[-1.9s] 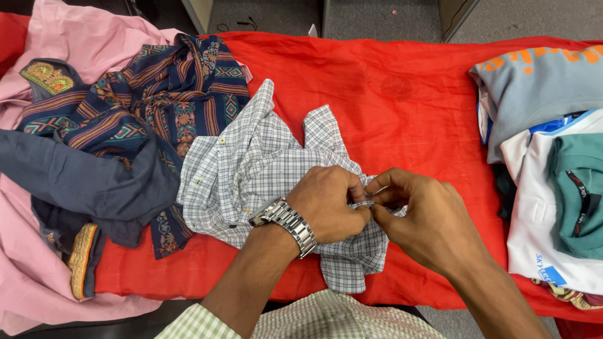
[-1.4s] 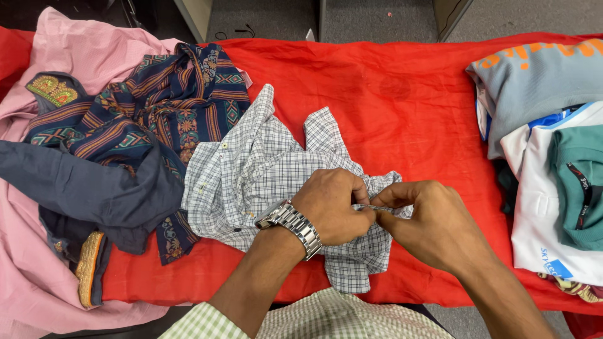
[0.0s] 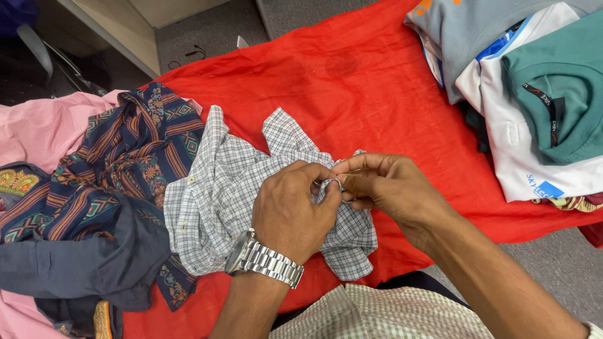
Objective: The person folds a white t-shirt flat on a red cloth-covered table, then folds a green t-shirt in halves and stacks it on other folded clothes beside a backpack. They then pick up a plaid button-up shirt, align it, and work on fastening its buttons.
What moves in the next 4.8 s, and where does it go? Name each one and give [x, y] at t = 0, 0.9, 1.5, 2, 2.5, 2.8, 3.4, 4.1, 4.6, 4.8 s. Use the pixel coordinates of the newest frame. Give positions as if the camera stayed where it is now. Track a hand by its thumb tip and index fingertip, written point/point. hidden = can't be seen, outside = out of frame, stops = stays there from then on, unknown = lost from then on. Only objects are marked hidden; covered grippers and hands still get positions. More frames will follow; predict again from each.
white plaid button-up shirt: [262, 188] [267, 190] [272, 185] [270, 186] [267, 192] [270, 191] [263, 196] [310, 176] [316, 178] [307, 185]
left hand: [336, 184]/[329, 181] [338, 183]/[337, 182] [327, 190]/[328, 195] [328, 194]/[328, 191] [329, 190]/[331, 187] [322, 186]/[317, 178] [334, 172]/[329, 169] [239, 177]/[237, 188] [238, 258]/[221, 243] [237, 267]/[219, 255]
right hand: [344, 179]/[338, 176] [347, 176]/[344, 182] [339, 194]/[336, 193] [346, 195]/[338, 192] [346, 193]/[341, 192] [343, 191]/[336, 187] [332, 189]/[333, 183] [395, 98]/[394, 80] [457, 105]/[453, 94] [414, 138]/[409, 107]

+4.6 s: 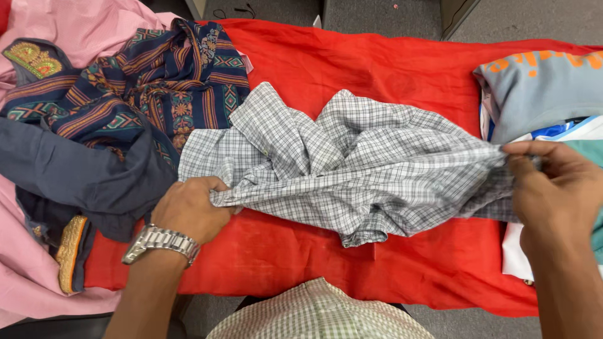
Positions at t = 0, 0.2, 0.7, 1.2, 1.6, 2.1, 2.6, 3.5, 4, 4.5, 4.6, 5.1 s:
white plaid button-up shirt: [344, 169] [331, 173] [332, 171] [329, 168] [340, 165] [346, 154] [344, 156] [366, 150] [364, 150] stops
left hand: [235, 214]/[222, 193] [232, 222]/[216, 203] [233, 202]/[223, 198] [194, 188]/[183, 187] [185, 172]/[188, 165] [230, 146]/[240, 143] [240, 138]/[250, 134] [275, 175]/[276, 172] [286, 164]/[294, 155] [287, 164]/[290, 154] [285, 165]/[286, 160] [283, 173]/[292, 165]
right hand: [506, 158]/[507, 146] [450, 171]/[459, 141] [255, 180]/[252, 160] [276, 154]/[286, 148] [253, 142]/[256, 142] [253, 139]/[250, 143] [265, 145]/[260, 150] [300, 173]/[294, 177] [303, 164]/[298, 170] [305, 163]/[300, 171] [307, 163]/[301, 171] [301, 171]/[298, 178]

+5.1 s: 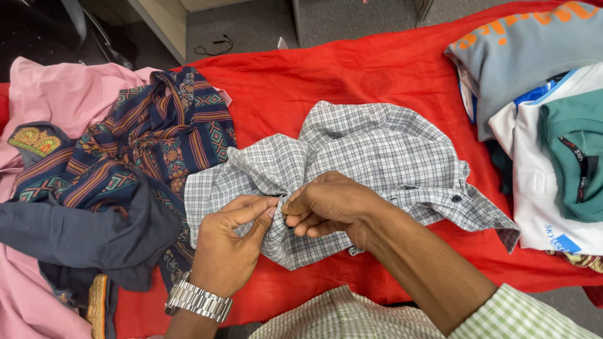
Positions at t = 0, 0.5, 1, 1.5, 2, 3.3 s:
left hand: [271, 213]/[278, 202] [268, 203]/[270, 190] [270, 204]/[273, 188] [270, 207]/[264, 185] [268, 213]/[265, 193] [280, 225]/[272, 216]
right hand: [287, 208]/[286, 215] [275, 194]/[276, 208] [284, 199]/[277, 209] [277, 195]/[279, 208] [279, 199]/[273, 209] [286, 210]/[282, 220]

